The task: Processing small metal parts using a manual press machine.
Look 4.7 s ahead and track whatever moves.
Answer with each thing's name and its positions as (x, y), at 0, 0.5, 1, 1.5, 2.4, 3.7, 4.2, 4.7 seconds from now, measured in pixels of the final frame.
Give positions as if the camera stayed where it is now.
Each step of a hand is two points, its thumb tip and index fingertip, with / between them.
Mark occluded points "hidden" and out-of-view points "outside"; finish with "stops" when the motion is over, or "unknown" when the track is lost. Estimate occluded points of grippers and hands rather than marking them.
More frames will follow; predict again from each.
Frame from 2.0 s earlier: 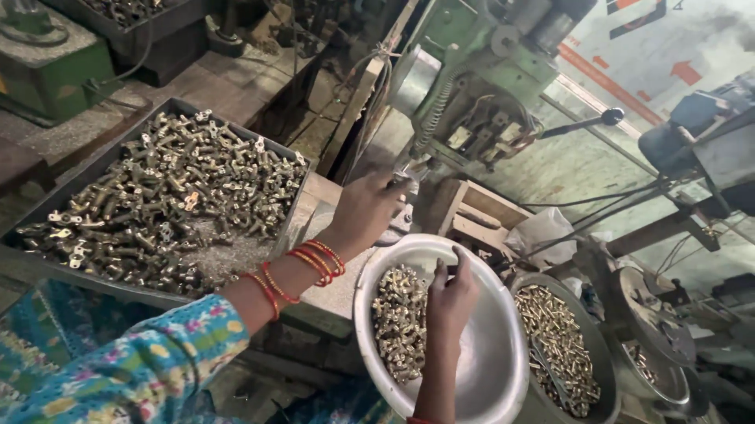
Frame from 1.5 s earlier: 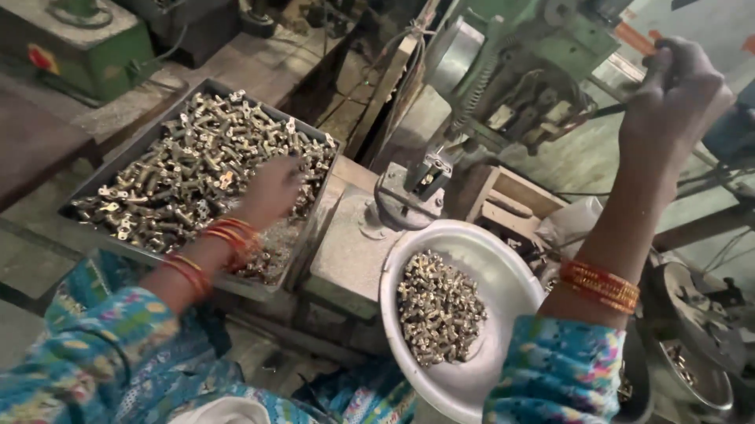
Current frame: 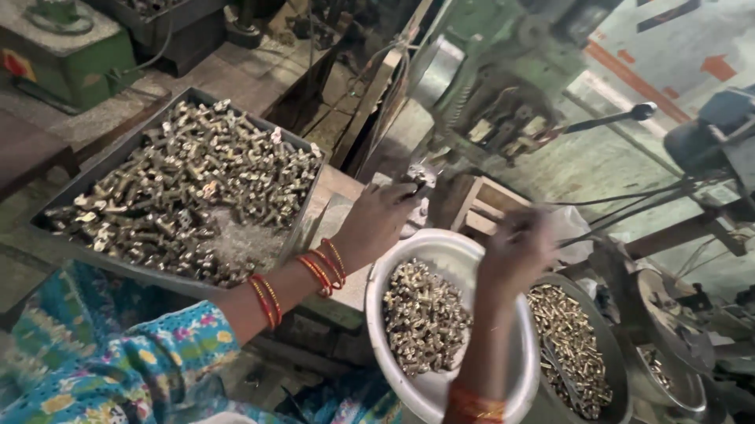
press lever with black ball knob: (604, 120) (542, 160) (493, 178) (592, 120) (593, 118) (591, 116) (596, 120) (512, 181)
small brass part: hidden hidden (230, 209) (383, 189) (418, 185) (451, 222) hidden hidden
left hand: (405, 218)/(415, 205) (219, 225)/(218, 218) (243, 212)/(237, 210) (389, 193)/(390, 176) (397, 211)/(402, 183) (403, 197)/(412, 184) (342, 220)/(351, 193) (209, 243)/(210, 237)
right hand: (524, 205)/(539, 195) (559, 165)/(551, 175) (481, 182)/(497, 177) (417, 201)/(432, 180) (642, 78)/(642, 66) (444, 223)/(459, 205) (644, 72)/(649, 76) (494, 190)/(493, 190)

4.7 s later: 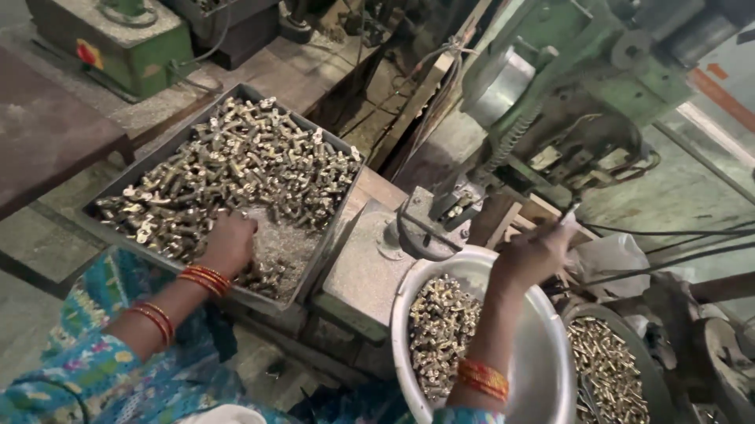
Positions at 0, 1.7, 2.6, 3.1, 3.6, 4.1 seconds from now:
press lever with black ball knob: (571, 208) (665, 149) (683, 152) (695, 153) (673, 157) (553, 205)
small brass part: hidden hidden (268, 203) (460, 210) (454, 208) (454, 208)
left hand: (246, 238)/(247, 232) (349, 227)/(359, 213) (281, 213)/(277, 197) (467, 215)/(465, 204) (341, 214)/(347, 199) (266, 225)/(269, 221)
right hand: (550, 218)/(548, 217) (725, 127)/(718, 126) (471, 228)/(498, 202) (501, 278)/(527, 264) (737, 110)/(726, 111) (535, 211)/(550, 210)

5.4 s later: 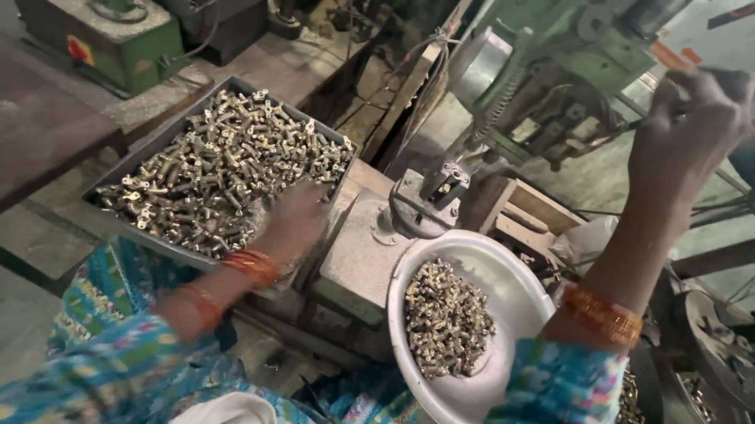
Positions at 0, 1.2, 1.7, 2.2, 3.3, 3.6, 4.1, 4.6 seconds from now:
press lever with black ball knob: (635, 125) (534, 189) (654, 140) (662, 124) (656, 135) stops
small brass part: (444, 190) (444, 190) (461, 212) hidden hidden hidden hidden hidden
small brass part: hidden (270, 198) (431, 204) (449, 188) (446, 191) (484, 250) hidden hidden
small brass part: hidden hidden hidden hidden hidden (281, 211) (444, 201) (443, 191)
left hand: (320, 207)/(322, 197) (281, 199)/(283, 191) (435, 207)/(444, 190) (394, 219)/(405, 209) (240, 224)/(244, 212) (292, 206)/(298, 203) (380, 213)/(384, 199) (238, 200)/(238, 190)
right hand: (663, 102)/(665, 92) (518, 194)/(526, 194) (463, 218)/(483, 196) (726, 98)/(741, 113) (447, 201)/(465, 177) (467, 238)/(482, 227) (441, 198)/(449, 193) (725, 112)/(727, 123)

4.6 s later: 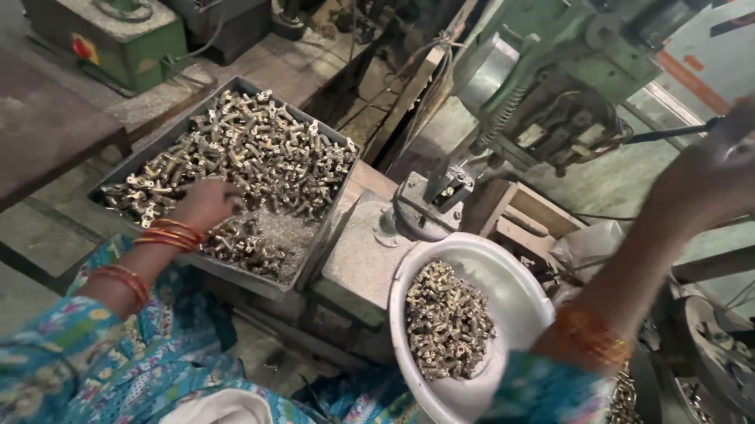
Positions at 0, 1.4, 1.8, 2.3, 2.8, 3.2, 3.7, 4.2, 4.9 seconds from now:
press lever with black ball knob: (667, 133) (664, 138) (664, 138) (583, 187) (553, 196) (674, 140) (674, 140) (657, 126) (544, 184)
small brass part: hidden hidden hidden hidden hidden (272, 197) (450, 199) (446, 193) (446, 193)
left hand: (241, 198)/(241, 188) (455, 206)/(462, 190) (449, 207)/(460, 189) (293, 206)/(303, 192) (230, 244)/(247, 236) (287, 209)/(285, 189) (464, 203)/(460, 192) (386, 224)/(394, 200) (242, 234)/(247, 229)
right hand: (736, 117)/(737, 128) (498, 233)/(533, 215) outside (583, 211)/(577, 205) (533, 207)/(547, 198) (455, 202)/(475, 179) (486, 268)/(511, 254) (753, 60)/(741, 68) (526, 188)/(546, 186)

